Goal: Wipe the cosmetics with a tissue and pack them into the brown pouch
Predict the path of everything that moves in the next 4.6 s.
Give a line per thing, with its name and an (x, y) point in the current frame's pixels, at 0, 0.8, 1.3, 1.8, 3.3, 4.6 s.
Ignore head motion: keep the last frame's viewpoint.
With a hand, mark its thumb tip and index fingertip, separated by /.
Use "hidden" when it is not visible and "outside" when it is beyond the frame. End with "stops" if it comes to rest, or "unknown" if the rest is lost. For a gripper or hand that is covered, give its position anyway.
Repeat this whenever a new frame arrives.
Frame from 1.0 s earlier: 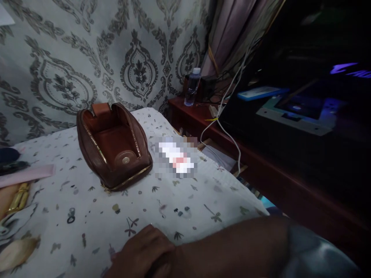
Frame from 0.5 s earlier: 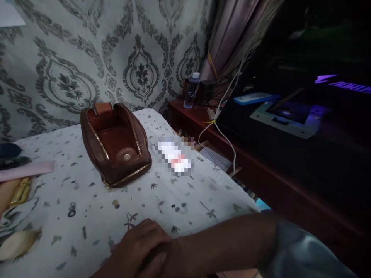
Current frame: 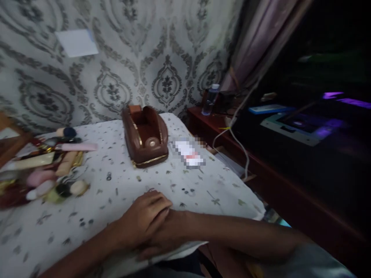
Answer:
white tissue: (73, 176) (73, 176) (77, 175) hidden (31, 138) hidden
red jar with rose-gold lid: hidden (32, 144) (32, 144) (32, 144) hidden (71, 190)
left hand: (168, 209)/(175, 210) (28, 167)/(37, 164) (69, 172)/(70, 171) unknown
right hand: (145, 255)/(135, 240) (93, 184)/(93, 177) (85, 174)/(82, 173) (87, 170)/(84, 170) (87, 162)/(85, 160) (58, 136)/(57, 132)

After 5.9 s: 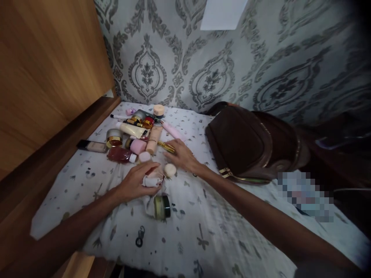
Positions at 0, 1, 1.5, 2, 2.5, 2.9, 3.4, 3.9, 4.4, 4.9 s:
white tissue: (151, 181) (144, 177) (141, 174) (141, 173) (173, 185) (189, 211) (182, 193) (214, 207) (190, 211) (218, 211)
red jar with rose-gold lid: (157, 176) (151, 172) (149, 167) (149, 168) (183, 182) (204, 205) (198, 197) (203, 197) (199, 198) (209, 197)
green jar with black lid: (161, 207) (161, 207) (164, 192) (162, 144) (166, 144) stops
small round cream jar: (170, 170) (166, 146) (164, 138) hidden hidden hidden hidden hidden hidden hidden
gold mascara tube: (167, 147) (172, 134) stops
left hand: (159, 185)/(160, 167) (154, 178)/(154, 161) (152, 174)/(150, 158) (152, 174)/(149, 157) (180, 179)/(176, 165) (202, 181)/(195, 186) (184, 195)/(192, 188) (210, 214)/(211, 199) (195, 206)/(184, 217) (221, 216)/(208, 209)
right hand: (164, 151)/(163, 142) (168, 155)/(162, 149) (159, 199)/(152, 186) (165, 154)/(166, 138) (173, 199)/(173, 171) (191, 217)/(193, 188) (192, 210)/(195, 187) (191, 209)/(194, 191) (193, 212)/(195, 190) (199, 215)/(199, 197)

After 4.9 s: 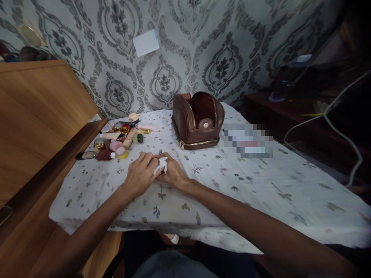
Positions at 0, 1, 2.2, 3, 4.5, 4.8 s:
white tissue: (162, 164) (144, 156) (153, 162) (152, 164) (150, 158) (151, 153)
left hand: (161, 166)/(157, 166) (146, 156)/(145, 149) (151, 161)/(156, 156) (151, 164)/(156, 159) (150, 152)/(152, 155) (152, 149)/(154, 151)
right hand: (155, 174)/(153, 162) (154, 168)/(155, 154) (156, 168)/(158, 154) (159, 169)/(159, 158) (158, 171)/(156, 157) (156, 169)/(157, 155)

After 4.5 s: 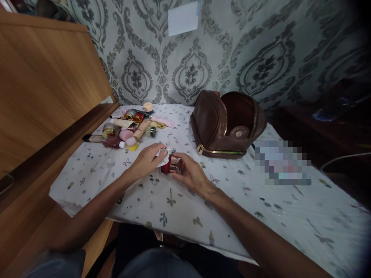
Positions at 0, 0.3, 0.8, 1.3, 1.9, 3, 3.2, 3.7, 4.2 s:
white tissue: (164, 158) (166, 152) (168, 155) (164, 150) (173, 153) (169, 154) (172, 156) stops
red jar with rose-gold lid: (171, 164) (171, 161) (174, 155) (176, 156) (179, 155) stops
left hand: (167, 151)/(167, 154) (168, 147)/(169, 149) (168, 154)/(172, 150) (167, 158)/(173, 145) (168, 157)/(177, 149) (167, 153)/(173, 149) (168, 156)/(176, 152) stops
right hand: (171, 173)/(170, 156) (169, 171)/(172, 154) (173, 158)/(176, 148) (173, 164)/(178, 147) (175, 159)/(179, 148) (175, 162)/(178, 148) (176, 159)/(179, 153) (177, 162)/(178, 146) (178, 159)/(180, 144)

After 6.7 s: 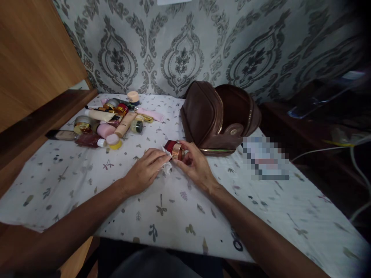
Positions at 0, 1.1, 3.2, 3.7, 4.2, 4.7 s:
white tissue: (166, 161) (169, 158) (151, 158) (149, 162) (154, 159) (149, 153)
left hand: (162, 165)/(175, 156) (162, 167)/(178, 155) (151, 152)/(147, 149) (147, 154)/(144, 150) (161, 153)/(154, 149) (152, 147)/(149, 148)
right hand: (173, 159)/(177, 141) (181, 148)/(173, 157) unknown

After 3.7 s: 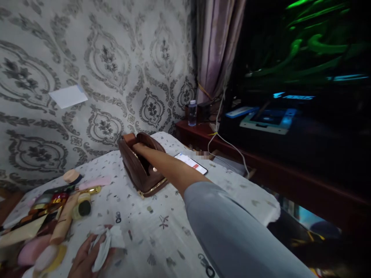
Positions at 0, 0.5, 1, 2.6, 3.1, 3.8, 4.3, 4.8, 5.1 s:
white tissue: (107, 246) (103, 244) (95, 241) hidden (45, 269) (76, 265) (96, 254) (87, 253) (89, 264)
silver jar with gold lid: outside outside outside hidden outside (96, 254) (103, 247) (101, 246) (105, 239)
left hand: (97, 240)/(98, 233) (105, 233)/(102, 229) (92, 234)/(94, 234) unknown

